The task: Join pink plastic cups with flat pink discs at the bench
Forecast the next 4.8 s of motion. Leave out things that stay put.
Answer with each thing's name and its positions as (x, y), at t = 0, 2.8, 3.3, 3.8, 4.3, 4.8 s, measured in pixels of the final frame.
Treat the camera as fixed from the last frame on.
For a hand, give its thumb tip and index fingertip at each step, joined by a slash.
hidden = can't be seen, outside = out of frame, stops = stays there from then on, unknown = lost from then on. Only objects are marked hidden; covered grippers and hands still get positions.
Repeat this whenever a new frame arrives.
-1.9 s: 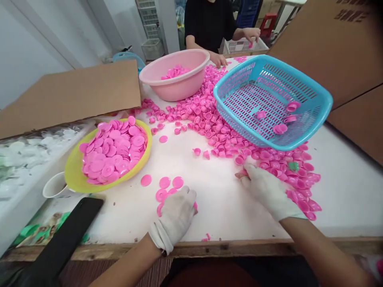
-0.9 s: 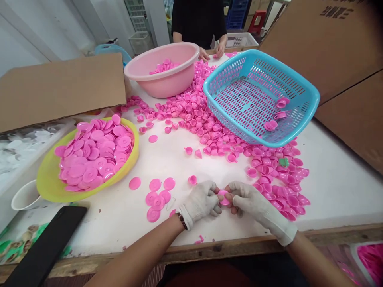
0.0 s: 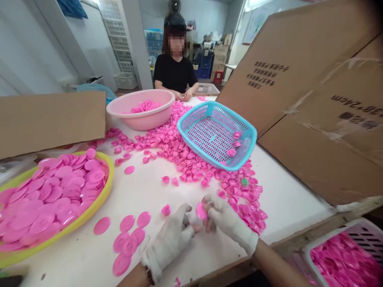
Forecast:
flat pink disc: (201, 211) (236, 132) stops
small pink cup: hidden hidden hidden hidden (214, 210) (207, 214)
small pink cup: (166, 210) (166, 210) (166, 210) (166, 210) (175, 208) (192, 221)

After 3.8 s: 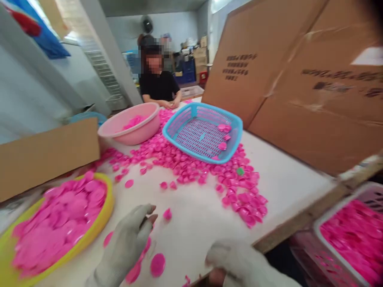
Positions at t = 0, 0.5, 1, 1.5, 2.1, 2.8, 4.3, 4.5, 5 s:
flat pink disc: (158, 265) (158, 265) (158, 265) (158, 265) (200, 235) (194, 234) (184, 150) stops
small pink cup: hidden (212, 206) (206, 211) (199, 238) (198, 241) (202, 246) hidden hidden hidden
small pink cup: (168, 214) (177, 212) (197, 222) (197, 222) (197, 222) (197, 222) (196, 228) (202, 231) (197, 233)
flat pink disc: hidden hidden hidden hidden hidden (156, 258) (174, 251) (193, 234) (191, 230)
left hand: (153, 217)/(155, 213) (175, 218)/(179, 210) (177, 220)/(183, 215) (142, 234)/(146, 232) (192, 234)/(194, 228) (203, 235)/(202, 244) (166, 250)/(170, 254) (180, 239)/(187, 246) (192, 232)/(189, 234)
right hand: (221, 261)/(207, 254) (217, 206)/(211, 192) (211, 209)/(208, 209) (206, 231)/(197, 234) (202, 232)/(205, 235) (200, 236)/(204, 239) (197, 226)/(193, 231) (193, 224)/(193, 235) (192, 227)/(195, 232)

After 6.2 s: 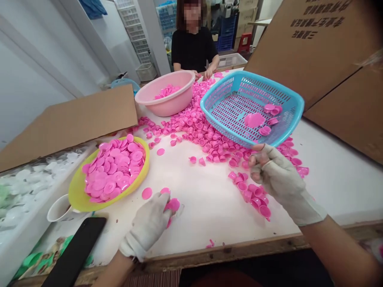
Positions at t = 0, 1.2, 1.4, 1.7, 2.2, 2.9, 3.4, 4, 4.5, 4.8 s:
flat pink disc: (168, 218) (228, 203) (223, 202) (224, 201) (225, 200) (256, 113) stops
small pink cup: hidden (231, 202) (225, 207) (225, 208) (225, 207) hidden hidden hidden hidden hidden
flat pink disc: (174, 205) (174, 205) (174, 205) (174, 205) (174, 205) (181, 202) (209, 203) (221, 210) stops
small pink cup: hidden (230, 173) (230, 173) (230, 173) (230, 173) (234, 176) (220, 207) (223, 214) stops
left hand: (173, 207)/(172, 205) (219, 201)/(219, 202) (225, 204)/(222, 203) (227, 205)/(222, 202) (228, 211)/(223, 203) (180, 204)/(183, 202) (210, 201)/(207, 200) (223, 210)/(219, 207) (224, 204)/(221, 207) (225, 214)/(222, 208)
right hand: (252, 164)/(249, 156) (230, 202)/(229, 203) (227, 201)/(228, 203) (223, 201)/(226, 202) (222, 203)/(224, 204) (243, 182)/(237, 180) (226, 208)/(225, 211) (225, 205)/(225, 208) (224, 206)/(223, 208) (222, 206)/(223, 208)

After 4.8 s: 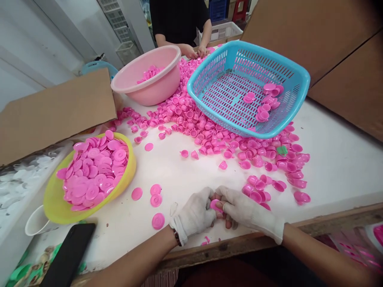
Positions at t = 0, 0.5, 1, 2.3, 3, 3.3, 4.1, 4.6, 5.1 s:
flat pink disc: (217, 206) (230, 153) (237, 111) stops
small pink cup: (219, 210) (230, 157) hidden hidden hidden hidden hidden hidden hidden
flat pink disc: (156, 200) (166, 200) (176, 199) (218, 203) (216, 202) (241, 115) hidden hidden hidden
small pink cup: (223, 165) (223, 165) (219, 173) (220, 207) (219, 206) (239, 119) hidden hidden hidden
flat pink disc: (156, 190) (156, 190) (156, 190) (156, 190) (156, 190) (176, 181) (199, 205) (220, 192) (219, 183)
small pink cup: hidden hidden hidden hidden hidden hidden (218, 200) (224, 194) (220, 190)
left hand: (220, 213)/(216, 206) (178, 203)/(178, 198) (173, 205)/(174, 203) (223, 202)/(215, 200) (221, 212)/(215, 203) (180, 191)/(181, 188) (203, 207)/(196, 203) (223, 190)/(217, 189) (220, 180)/(216, 183)
right hand: (216, 204)/(217, 206) (239, 175)/(238, 166) (222, 178)/(220, 182) (216, 202)/(217, 201) (215, 203)/(215, 202) (261, 160)/(257, 146) (224, 197)/(223, 201) (227, 191)/(223, 188) (222, 178)/(222, 179)

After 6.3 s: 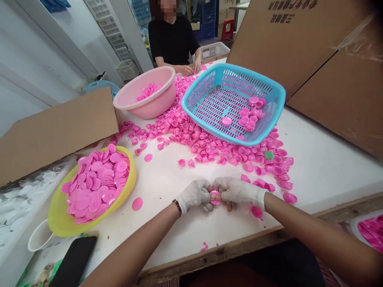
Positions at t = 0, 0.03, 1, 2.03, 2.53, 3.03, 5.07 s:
flat pink disc: (215, 196) (214, 196) (235, 96) stops
flat pink disc: hidden hidden (159, 234) (174, 225) (216, 207) (215, 208) hidden
small pink cup: hidden hidden hidden (212, 210) (220, 208) (216, 213) hidden
flat pink disc: (137, 204) (137, 204) (137, 204) (137, 204) (137, 204) (137, 204) (208, 203)
left hand: (223, 198)/(213, 195) (222, 198)/(214, 195) (152, 242)/(156, 234) (174, 223)/(176, 221) (216, 208)/(214, 204) (214, 210)/(212, 207) (204, 201)/(203, 199)
right hand: (213, 199)/(216, 196) (213, 198)/(216, 196) (246, 170)/(247, 172) (224, 195)/(222, 198) (220, 204)/(219, 205) (214, 206)/(215, 207) (214, 199)/(217, 199)

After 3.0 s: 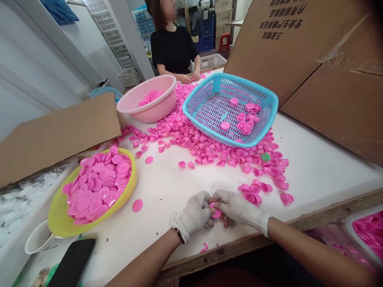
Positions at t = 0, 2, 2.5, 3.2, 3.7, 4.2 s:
flat pink disc: (138, 206) (209, 203) (217, 203) (213, 204) (212, 204) hidden
left hand: (215, 211)/(212, 208) (204, 202)/(203, 200) (203, 202)/(204, 201) (214, 208)/(211, 204) (215, 209)/(209, 200) (181, 168)/(183, 167)
right hand: (214, 207)/(215, 208) (215, 199)/(217, 200) (222, 202)/(221, 201) (213, 201)/(215, 203) (214, 201)/(213, 200) (202, 169)/(201, 170)

